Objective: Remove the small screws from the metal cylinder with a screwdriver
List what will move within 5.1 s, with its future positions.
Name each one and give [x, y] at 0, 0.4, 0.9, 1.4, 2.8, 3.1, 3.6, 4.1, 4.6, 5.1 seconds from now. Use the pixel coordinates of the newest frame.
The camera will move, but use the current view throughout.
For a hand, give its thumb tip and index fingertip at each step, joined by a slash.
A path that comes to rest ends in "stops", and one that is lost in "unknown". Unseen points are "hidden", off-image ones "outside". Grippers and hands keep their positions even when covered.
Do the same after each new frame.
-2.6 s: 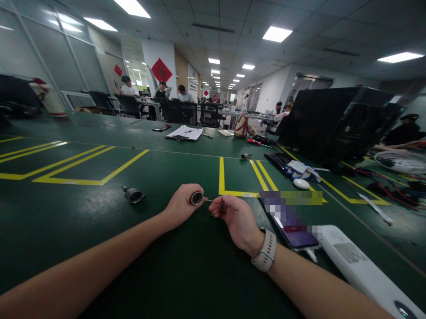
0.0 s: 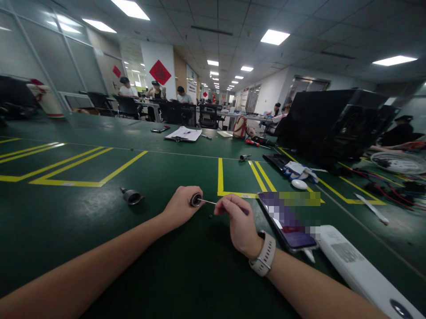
purple-handled screwdriver: [225, 206] [222, 209] [222, 204] [222, 204] [224, 206] [225, 206] [228, 206] [233, 199] stops
left hand: [203, 202]/[200, 204] [204, 204]/[201, 205] [204, 200]/[199, 203] [203, 202]/[200, 205] [199, 203]/[200, 206] [200, 202]/[200, 206] [203, 201]/[200, 203] [206, 202]/[199, 201] [210, 200]/[203, 207] [215, 219]/[220, 203]
right hand: [223, 200]/[217, 209] [215, 204]/[208, 214] [223, 197]/[217, 203] [223, 197]/[218, 204] [223, 199]/[218, 206] [225, 199]/[221, 206] [227, 201]/[224, 208] [230, 195]/[228, 200] [224, 195]/[222, 193] [225, 193]/[223, 192]

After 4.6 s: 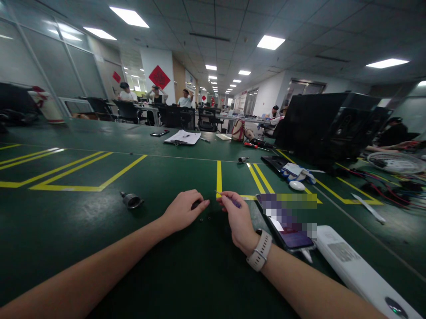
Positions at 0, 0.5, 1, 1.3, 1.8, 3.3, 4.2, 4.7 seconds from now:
purple-handled screwdriver: [230, 199] [231, 199] [232, 201] [231, 202] [229, 202] hidden [203, 228] [236, 222]
metal cylinder with long shank: [194, 205] [192, 206] [189, 207] [155, 225] hidden [103, 230] stops
wide metal cylinder: [243, 160] [243, 160] [243, 160] [243, 160] [243, 160] hidden hidden [203, 223]
left hand: [209, 203]/[202, 209] [214, 221]/[219, 206] [206, 213]/[207, 216] [178, 232]/[180, 236] unknown
right hand: [222, 197]/[221, 195] [223, 195]/[221, 194] [223, 198]/[221, 197] [223, 199]/[220, 197] [221, 201]/[218, 199] [235, 160]/[237, 158] [187, 241]/[191, 225] [223, 220]/[220, 212]

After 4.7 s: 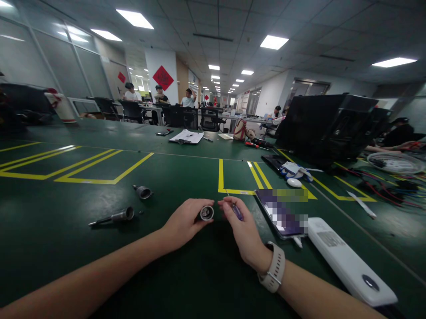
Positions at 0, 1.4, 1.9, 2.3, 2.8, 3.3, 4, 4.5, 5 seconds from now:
purple-handled screwdriver: [235, 208] [225, 224] [230, 221] [232, 220] [222, 232] [225, 229] [225, 223] stops
wide metal cylinder: [206, 213] [198, 220] [198, 218] [196, 215] [197, 218] [198, 218] [197, 217] stops
left hand: [209, 219]/[214, 205] [204, 217]/[201, 223] [203, 215]/[200, 221] [205, 215]/[200, 218] [206, 218]/[201, 221] [205, 217]/[201, 221] [204, 214]/[200, 219] stops
right hand: [224, 207]/[222, 201] [220, 224]/[215, 225] [229, 221]/[225, 224] [230, 221]/[227, 223] [216, 231]/[208, 233] [218, 230]/[211, 233] [218, 224]/[213, 225] [222, 218]/[217, 218] [219, 220]/[214, 220]

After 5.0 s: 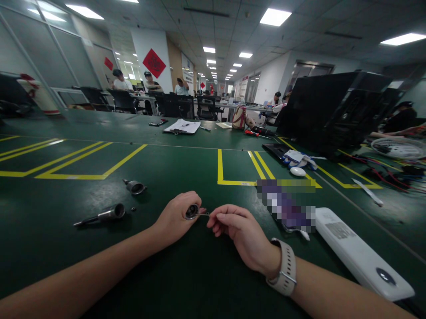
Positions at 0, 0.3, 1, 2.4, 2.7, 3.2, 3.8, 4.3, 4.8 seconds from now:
purple-handled screwdriver: [224, 219] [224, 219] [227, 216] [229, 216] [230, 217] [231, 218] [231, 216] [232, 213] [228, 223]
left hand: [202, 209]/[195, 214] [202, 209]/[196, 213] [199, 206]/[196, 211] [201, 209]/[197, 211] [200, 209]/[197, 212] [200, 209]/[197, 212] [199, 209]/[198, 211] [198, 216]/[207, 215] [195, 210]/[199, 210]
right hand: [218, 218]/[212, 218] [219, 217]/[214, 218] [222, 215]/[218, 216] [225, 217]/[220, 219] [225, 217]/[220, 221] [227, 217]/[221, 222] [228, 216]/[223, 220] [228, 215]/[224, 217] [221, 224]/[218, 228]

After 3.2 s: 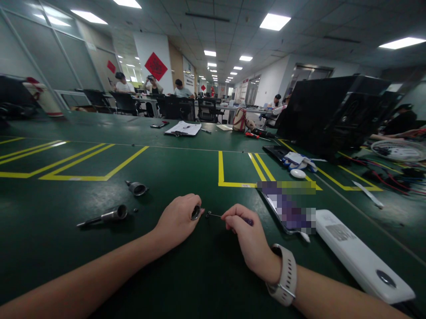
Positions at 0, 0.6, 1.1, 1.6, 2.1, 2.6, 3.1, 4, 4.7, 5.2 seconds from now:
purple-handled screwdriver: [232, 219] [232, 217] [233, 214] [230, 224] [224, 223] [222, 225] [226, 215] [229, 214] [220, 212] [193, 279]
wide metal cylinder: [195, 212] [195, 212] [198, 219] [193, 210] [196, 214] [194, 210] [193, 209] [193, 208] [183, 194] [159, 184]
left hand: [202, 210]/[199, 213] [201, 210]/[199, 212] [200, 218]/[209, 216] [197, 211]/[201, 211] [197, 213]/[200, 217] [200, 209]/[199, 213] [202, 207]/[198, 213] [196, 206]/[197, 210] [198, 193]/[187, 194] [188, 185]/[179, 182]
right hand: [228, 218]/[223, 223] [229, 217]/[224, 221] [229, 216]/[225, 218] [223, 225]/[219, 229] [215, 226]/[211, 229] [214, 226]/[208, 227] [220, 214]/[215, 215] [225, 212]/[221, 214] [212, 215]/[207, 205] [198, 292]/[175, 286]

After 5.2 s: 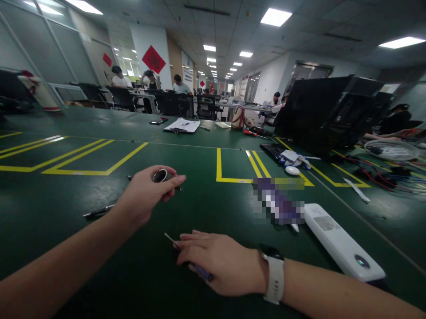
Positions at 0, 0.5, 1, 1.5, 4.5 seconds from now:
purple-handled screwdriver: [192, 261] [258, 234] [246, 238] [257, 260] hidden
wide metal cylinder: [161, 177] [190, 202] [202, 228] [205, 234] [201, 244]
left hand: [188, 179]/[179, 176] [194, 206]/[199, 194] [201, 233]/[202, 215] [205, 239]/[205, 223] [204, 242]/[209, 232]
right hand: [196, 271]/[177, 266] [247, 231]/[242, 245] [238, 222]/[242, 241] [241, 252]/[245, 275] unknown

